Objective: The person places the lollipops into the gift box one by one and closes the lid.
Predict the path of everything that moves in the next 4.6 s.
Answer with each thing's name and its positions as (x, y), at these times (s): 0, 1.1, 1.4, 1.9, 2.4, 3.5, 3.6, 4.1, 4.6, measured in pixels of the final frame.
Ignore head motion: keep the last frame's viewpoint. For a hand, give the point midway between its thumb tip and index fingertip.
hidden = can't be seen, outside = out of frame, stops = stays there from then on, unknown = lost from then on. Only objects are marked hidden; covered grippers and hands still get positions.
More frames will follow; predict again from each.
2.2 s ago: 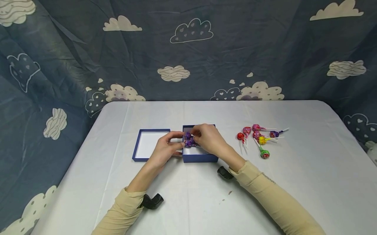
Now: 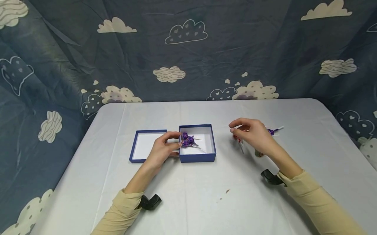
red lollipop: (236, 137) (236, 135) (237, 136) (235, 134) (233, 132) (222, 128) (221, 128) (212, 130) (200, 131)
right hand: (234, 129) (240, 135) (240, 137) (239, 135) (236, 133) (226, 129) (225, 129) (217, 131) (205, 132)

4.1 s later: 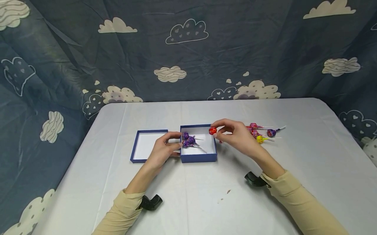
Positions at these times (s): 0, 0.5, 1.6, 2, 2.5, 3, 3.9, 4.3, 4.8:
red lollipop: (213, 131) (201, 131) (188, 147) (187, 150) (185, 153) stops
right hand: (218, 131) (206, 132) (195, 146) (194, 150) (193, 153) (193, 153) (199, 139) (207, 135) (223, 131)

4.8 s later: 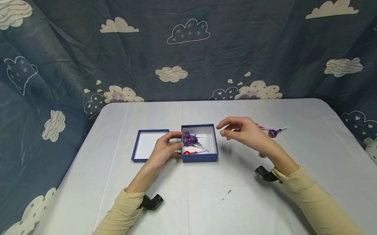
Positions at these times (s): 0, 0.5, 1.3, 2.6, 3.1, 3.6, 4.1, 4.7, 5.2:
green lollipop: (262, 155) (262, 155) (262, 155) (261, 152) (255, 152) (254, 152) (254, 153) (249, 153) (245, 154)
right hand: (224, 131) (242, 138) (268, 150) (264, 153) (258, 153) (256, 153) (257, 154) (253, 154) (248, 155)

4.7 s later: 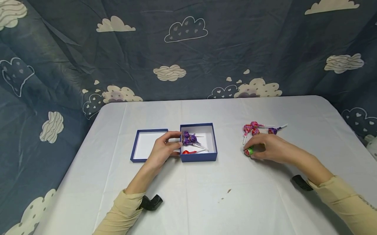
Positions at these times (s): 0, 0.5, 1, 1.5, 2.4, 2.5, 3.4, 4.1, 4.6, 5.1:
green lollipop: (249, 152) (244, 153) (242, 155) (243, 156) (241, 148) (240, 146) (231, 139) (212, 135) (192, 135) (186, 141)
right hand: (252, 153) (247, 154) (245, 155) (246, 157) (246, 149) (245, 148) (235, 141) (216, 137) (197, 137) (192, 143)

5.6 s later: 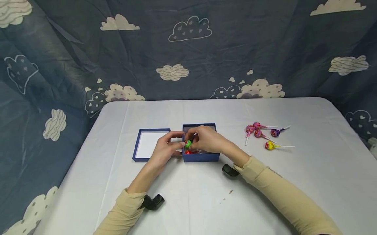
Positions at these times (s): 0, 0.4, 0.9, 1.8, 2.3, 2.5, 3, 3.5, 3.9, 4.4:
right hand: (194, 145) (195, 147) (194, 148) (193, 143) (199, 138) (204, 138) (224, 137) (251, 144) (273, 145) (276, 145)

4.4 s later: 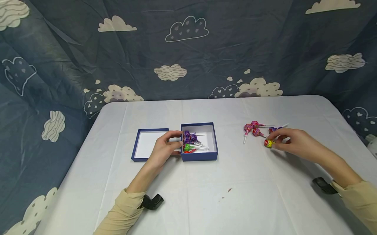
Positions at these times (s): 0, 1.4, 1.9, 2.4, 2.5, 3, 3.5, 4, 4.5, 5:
yellow lollipop: (268, 144) (261, 143) (253, 142) (243, 141) (240, 141) (228, 140) (211, 136) (196, 133) (193, 136) (193, 140)
right hand: (274, 143) (264, 144) (256, 144) (246, 142) (244, 142) (232, 141) (216, 137) (201, 134) (198, 136) (198, 140)

